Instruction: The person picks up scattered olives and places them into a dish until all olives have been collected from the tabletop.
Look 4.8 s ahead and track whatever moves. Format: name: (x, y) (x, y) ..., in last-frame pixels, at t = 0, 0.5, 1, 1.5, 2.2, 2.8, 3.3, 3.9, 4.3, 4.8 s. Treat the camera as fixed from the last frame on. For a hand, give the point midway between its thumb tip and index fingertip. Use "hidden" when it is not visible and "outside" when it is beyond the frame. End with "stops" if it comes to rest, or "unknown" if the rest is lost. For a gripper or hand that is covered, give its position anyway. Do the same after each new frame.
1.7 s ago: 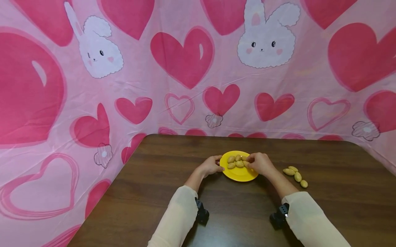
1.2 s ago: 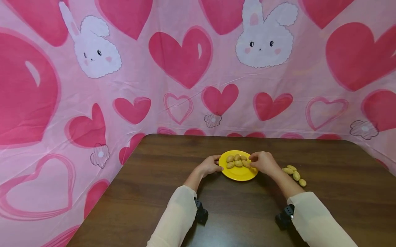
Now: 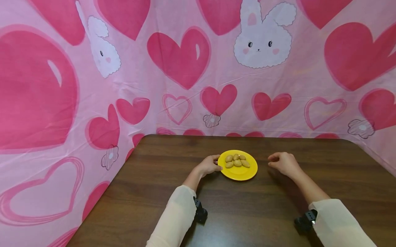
yellow-green olive: (295, 175) (295, 175) (295, 175) (295, 175) (297, 178) (293, 175) (288, 173) (279, 172) (271, 170) (263, 167)
right hand: (270, 163) (279, 165) (290, 166) (297, 172) (296, 176) (294, 172) (288, 170) (278, 170) (270, 167) (262, 164)

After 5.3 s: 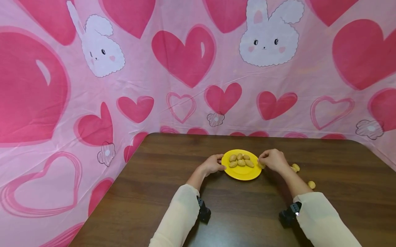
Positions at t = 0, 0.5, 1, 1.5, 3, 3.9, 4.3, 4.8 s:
yellow-green olive: (261, 165) (256, 162) (254, 161) stops
right hand: (260, 162) (256, 160) (254, 158) (253, 158) (264, 158) (280, 159) (288, 161) (294, 162)

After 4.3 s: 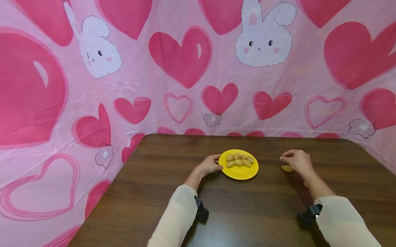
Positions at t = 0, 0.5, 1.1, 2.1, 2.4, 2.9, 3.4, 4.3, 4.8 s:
yellow-green olive: (292, 165) (292, 165) (295, 168) (293, 165) (289, 163) (280, 160) (270, 160) (251, 160) (243, 161)
right hand: (283, 159) (290, 160) (298, 167) (294, 162) (290, 160) (280, 158) (271, 158) (254, 159) (243, 162)

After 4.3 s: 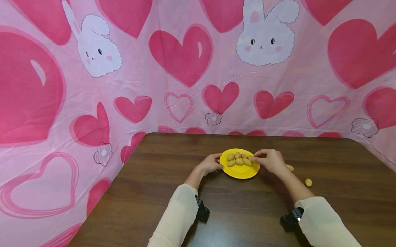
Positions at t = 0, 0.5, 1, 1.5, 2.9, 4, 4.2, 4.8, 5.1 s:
yellow-green olive: (252, 159) (244, 160) (235, 163) (234, 168) stops
right hand: (255, 159) (244, 162) (235, 164) (232, 168) (247, 164) (271, 165) (275, 165) (289, 165) (292, 166)

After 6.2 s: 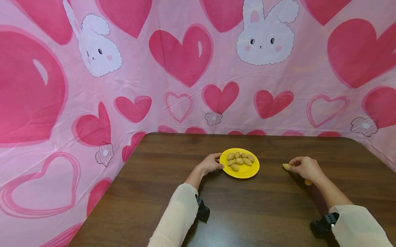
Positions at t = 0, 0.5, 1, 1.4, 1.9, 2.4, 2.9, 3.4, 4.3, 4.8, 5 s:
yellow-green olive: (287, 167) (287, 166) (281, 163) (276, 162) (266, 161) (257, 161) (250, 162) (245, 164) stops
right hand: (292, 169) (291, 168) (285, 165) (279, 164) (270, 163) (260, 162) (252, 163) (248, 166) (246, 168) (246, 167) (248, 166)

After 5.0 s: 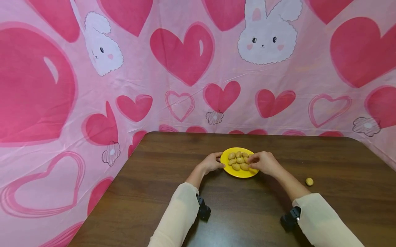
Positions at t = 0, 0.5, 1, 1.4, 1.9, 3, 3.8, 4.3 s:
right hand: (249, 166) (257, 165) (267, 164) (277, 163) (289, 165) (312, 180) (316, 183) (311, 179)

